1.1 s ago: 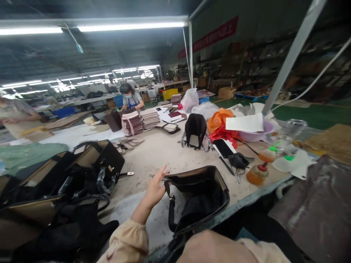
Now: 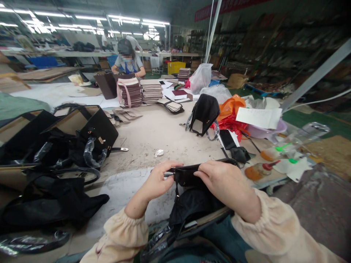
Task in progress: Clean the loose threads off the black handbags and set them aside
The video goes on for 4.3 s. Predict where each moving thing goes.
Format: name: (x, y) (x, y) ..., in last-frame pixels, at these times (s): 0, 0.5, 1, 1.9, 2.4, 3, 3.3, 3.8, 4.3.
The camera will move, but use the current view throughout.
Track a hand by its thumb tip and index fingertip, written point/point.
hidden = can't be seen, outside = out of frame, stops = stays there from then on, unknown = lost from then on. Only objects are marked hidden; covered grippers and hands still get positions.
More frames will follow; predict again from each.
black handbag with plastic-wrapped handles: (195, 201) (197, 198) (198, 194) (203, 190) (203, 189) (205, 189) (205, 191) (207, 190) (208, 188)
left hand: (177, 175)/(184, 168) (187, 169)/(189, 166) (187, 167)/(187, 167) (192, 166)/(194, 163) (190, 162)/(190, 163) (191, 163)/(190, 164) (192, 164)/(190, 165) (206, 159)/(197, 164) (205, 159)/(196, 165)
right hand: (198, 173)/(203, 177) (204, 169)/(208, 172) (206, 163)/(212, 168) (208, 160)/(212, 165) (218, 161)/(220, 164) (219, 158)/(220, 163) (218, 157)/(219, 162) (221, 160)/(223, 164) (224, 157)/(226, 162)

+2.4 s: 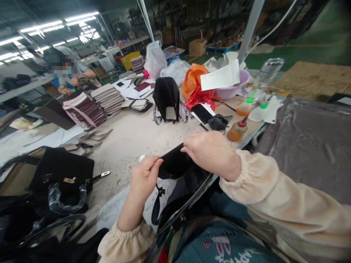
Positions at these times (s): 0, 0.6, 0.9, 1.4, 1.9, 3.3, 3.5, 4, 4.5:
black handbag with plastic-wrapped handles: (182, 183) (183, 182) (184, 184) (185, 182) (186, 179) (189, 178) stops
left hand: (161, 161)/(163, 161) (162, 162)/(164, 162) (163, 163)/(164, 163) (175, 150)/(171, 159) (175, 151)/(169, 160) (181, 146)/(179, 153) (182, 146)/(181, 149) (190, 141)/(188, 143) (190, 138)/(185, 144)
right hand: (185, 148)/(191, 148) (184, 144)/(190, 147) (183, 144)/(189, 146) (188, 145)/(193, 148) (189, 141)/(195, 144) (197, 136)/(202, 139) (197, 136)/(201, 139) (200, 136)/(202, 139) (222, 150)/(219, 147)

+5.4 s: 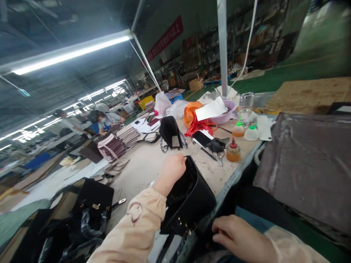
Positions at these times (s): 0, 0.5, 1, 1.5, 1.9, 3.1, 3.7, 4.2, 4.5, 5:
black handbag with plastic-wrapped handles: (188, 199) (189, 206) (181, 192) (184, 189) (187, 192) (190, 189) (190, 189) (191, 192) (191, 194) (187, 191)
left hand: (184, 158)/(183, 163) (178, 184)/(175, 186) (169, 174)/(163, 188) (171, 176)/(170, 188) (181, 216)/(182, 241) (191, 172)/(189, 176) (192, 170)/(188, 174) (193, 171)/(189, 174) (192, 171)/(188, 175) (185, 170)/(182, 172)
right hand: (217, 234)/(214, 237) (209, 231)/(205, 230) (194, 221)/(197, 183) (208, 212)/(196, 180) (216, 180)/(201, 167) (201, 174)/(197, 170) (201, 171)/(200, 173) (200, 172)/(203, 177) (200, 174)/(203, 177) (200, 170)/(205, 175)

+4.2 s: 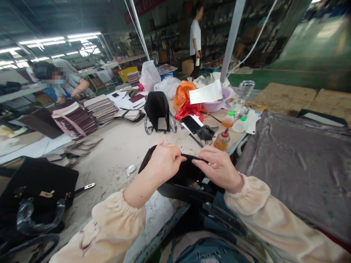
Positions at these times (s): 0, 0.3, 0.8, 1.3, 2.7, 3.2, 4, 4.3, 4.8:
black handbag with plastic-wrapped handles: (181, 181) (181, 184) (176, 180) (177, 181) (176, 182) (175, 184) (174, 179) stops
left hand: (185, 158)/(181, 162) (185, 157)/(179, 163) (176, 156)/(171, 158) (175, 153)/(169, 156) (174, 153)/(170, 157) (173, 152)/(170, 156) (166, 153)/(162, 156) (166, 150)/(162, 155) (165, 150)/(163, 154)
right hand: (195, 160)/(197, 166) (195, 163)/(197, 166) (196, 157)/(200, 164) (195, 158)/(199, 163) (188, 157)/(189, 163) (187, 155)/(183, 147) (179, 150)/(185, 155) stops

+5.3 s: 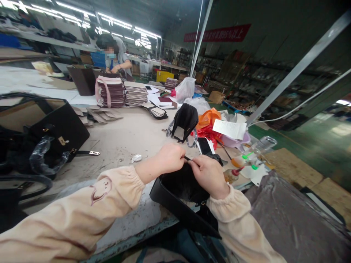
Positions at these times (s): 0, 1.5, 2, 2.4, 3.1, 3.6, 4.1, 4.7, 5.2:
black handbag with plastic-wrapped handles: (182, 194) (183, 189) (183, 188) (181, 187) (180, 187) (181, 189) (180, 187) (186, 193) (181, 205)
left hand: (184, 159)/(180, 162) (184, 168)/(174, 165) (181, 155)/(174, 159) (181, 154)/(175, 157) (180, 155)/(175, 158) (179, 155)/(175, 157) (179, 154)/(174, 158) (169, 167)/(174, 151) (179, 165)/(184, 158)
right hand: (191, 161)/(194, 169) (190, 160)/(192, 165) (190, 161)/(192, 166) (190, 160)/(192, 167) (190, 161)/(193, 167) (190, 161)/(194, 168) (185, 159)/(189, 164) (188, 160)/(188, 164) (196, 167)/(193, 173)

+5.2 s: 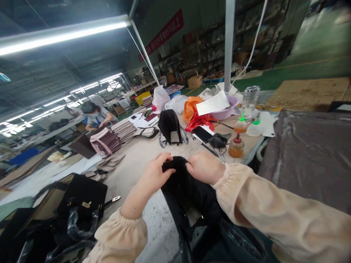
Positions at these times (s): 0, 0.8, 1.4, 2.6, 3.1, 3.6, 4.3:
black handbag with plastic-wrapped handles: (192, 203) (190, 200) (193, 195) stops
left hand: (173, 170)/(174, 161) (173, 159)/(171, 164) (174, 160)/(172, 164) (173, 163)/(172, 161) (171, 160)/(172, 162) stops
right hand: (188, 163)/(192, 168) (185, 164)/(191, 169) (180, 161)/(189, 164) (181, 156)/(188, 158) (179, 157)/(186, 159) stops

